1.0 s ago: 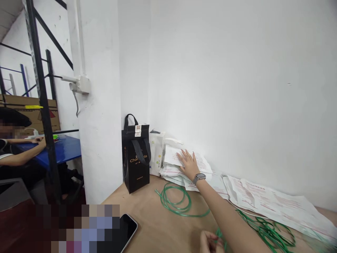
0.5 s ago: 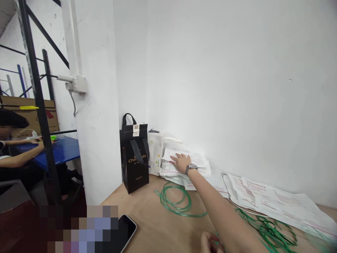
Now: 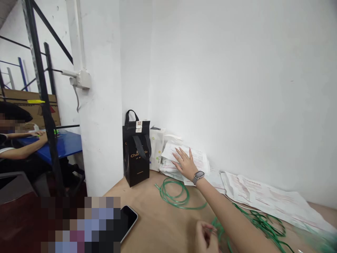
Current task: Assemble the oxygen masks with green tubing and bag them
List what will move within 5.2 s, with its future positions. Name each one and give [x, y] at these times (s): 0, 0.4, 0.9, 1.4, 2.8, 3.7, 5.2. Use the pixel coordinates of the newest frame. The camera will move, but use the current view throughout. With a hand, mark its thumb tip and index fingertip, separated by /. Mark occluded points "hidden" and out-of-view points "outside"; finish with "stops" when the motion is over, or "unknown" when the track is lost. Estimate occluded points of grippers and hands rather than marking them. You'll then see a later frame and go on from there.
clear oxygen mask: hidden [333, 252] [333, 252] outside outside outside outside
left hand: [212, 222]/[211, 229] [220, 232]/[214, 231] [229, 244]/[220, 235] outside/[231, 251] outside outside outside
right hand: [175, 163]/[172, 155] [270, 248]/[250, 228] outside [322, 252]/[308, 240] outside outside outside

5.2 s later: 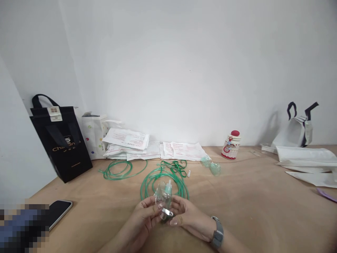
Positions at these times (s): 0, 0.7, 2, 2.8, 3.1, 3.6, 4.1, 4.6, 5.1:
metal nose clip strip: [167, 212] [165, 206] [166, 204] [165, 206] [165, 206] [166, 206] [164, 203] stops
left hand: [163, 205]/[162, 199] [163, 202]/[162, 200] [167, 202]/[166, 196] [166, 203]/[161, 209] [164, 199]/[161, 208] [163, 200]/[163, 216] [159, 197]/[159, 212] [165, 202]/[163, 202] [163, 201]/[163, 204]
right hand: [171, 226]/[164, 199] [171, 213]/[169, 203] [172, 201]/[174, 202] [171, 204]/[172, 202] [171, 202]/[174, 204] [172, 198]/[177, 202] [170, 198]/[176, 208] [170, 199]/[175, 209] [168, 202]/[171, 211]

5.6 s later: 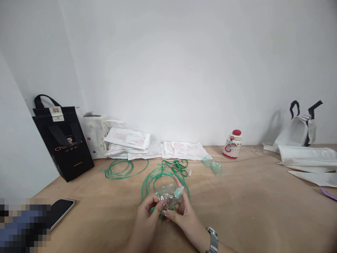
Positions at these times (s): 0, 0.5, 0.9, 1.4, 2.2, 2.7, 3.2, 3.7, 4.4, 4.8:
clear oxygen mask: [170, 197] [172, 202] [170, 203] [172, 201] [171, 202] [172, 203] [173, 203] [172, 204] [171, 205] [168, 203]
metal nose clip strip: [164, 204] [165, 204] [163, 206] [165, 204] [164, 205] [166, 207] [168, 210] [167, 212] [170, 218] [170, 215]
left hand: [165, 200]/[163, 209] [163, 200]/[162, 211] [163, 198]/[160, 210] [167, 203]/[167, 204] [166, 202]/[161, 208] [165, 200]/[160, 210] [165, 202]/[168, 208] [166, 202]/[165, 213] [166, 202]/[173, 208] [169, 206]/[172, 205]
right hand: [166, 211]/[175, 181] [166, 215]/[166, 194] [166, 217]/[165, 195] [167, 214]/[168, 193] [165, 213]/[167, 189] [166, 216]/[168, 194] [171, 217]/[168, 191] [171, 219]/[166, 190] [174, 224]/[164, 189] [176, 198]/[166, 197]

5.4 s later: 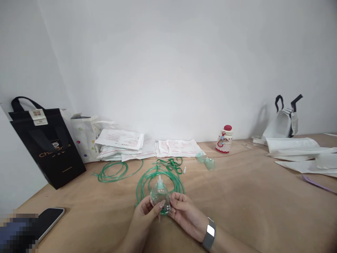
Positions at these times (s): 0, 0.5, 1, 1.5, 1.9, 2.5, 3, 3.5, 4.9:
left hand: [163, 202]/[160, 207] [160, 199]/[159, 210] [159, 198]/[159, 210] [156, 198]/[150, 211] [160, 201]/[155, 213] [160, 200]/[156, 187] [162, 201]/[156, 197] [164, 204]/[155, 201] [168, 207]/[161, 195]
right hand: [171, 198]/[173, 203] [170, 195]/[170, 197] [170, 200]/[172, 199] [169, 203]/[171, 202] [168, 199]/[168, 205] [169, 194]/[167, 208] [170, 194]/[169, 207] [170, 194]/[170, 204] [170, 196]/[168, 205]

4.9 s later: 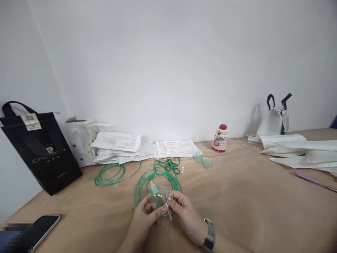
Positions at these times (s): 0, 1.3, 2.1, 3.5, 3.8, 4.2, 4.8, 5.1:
clear oxygen mask: [161, 197] [156, 205] [155, 232] [156, 231] [156, 228] [154, 228] [158, 223] [157, 225]
metal nose clip strip: [166, 206] [167, 203] [160, 221] [159, 215] [158, 215] [158, 214] [159, 209] [160, 211]
left hand: [165, 208]/[159, 195] [146, 197]/[153, 197] [160, 210]/[156, 222] [158, 210]/[156, 220] [157, 208]/[155, 219] [160, 208]/[153, 218] [155, 207]/[159, 213] [156, 208]/[158, 218]
right hand: [167, 197]/[165, 205] [167, 206]/[168, 202] [161, 221]/[164, 217] [158, 220]/[167, 223] [162, 213]/[170, 220] [161, 215]/[172, 226] [164, 207]/[171, 217] [164, 209]/[171, 219]

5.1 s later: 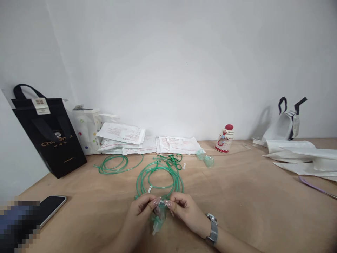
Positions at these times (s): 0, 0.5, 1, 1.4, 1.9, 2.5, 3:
clear oxygen mask: [159, 214] [160, 212] [162, 214] [161, 215] [163, 221] [161, 225] [163, 226]
metal nose clip strip: [162, 202] [164, 200] [165, 201] [162, 204] [163, 208] [161, 213] [164, 213]
left hand: [159, 199]/[160, 208] [159, 198]/[156, 204] [160, 201]/[155, 205] [160, 204]/[154, 210] [163, 204]/[165, 215] [165, 213]/[160, 221] [167, 215]/[161, 221]
right hand: [166, 200]/[173, 210] [170, 193]/[165, 195] [169, 199]/[171, 205] [172, 193]/[171, 209] [167, 202]/[169, 211] [170, 198]/[172, 215] [167, 206]/[169, 215]

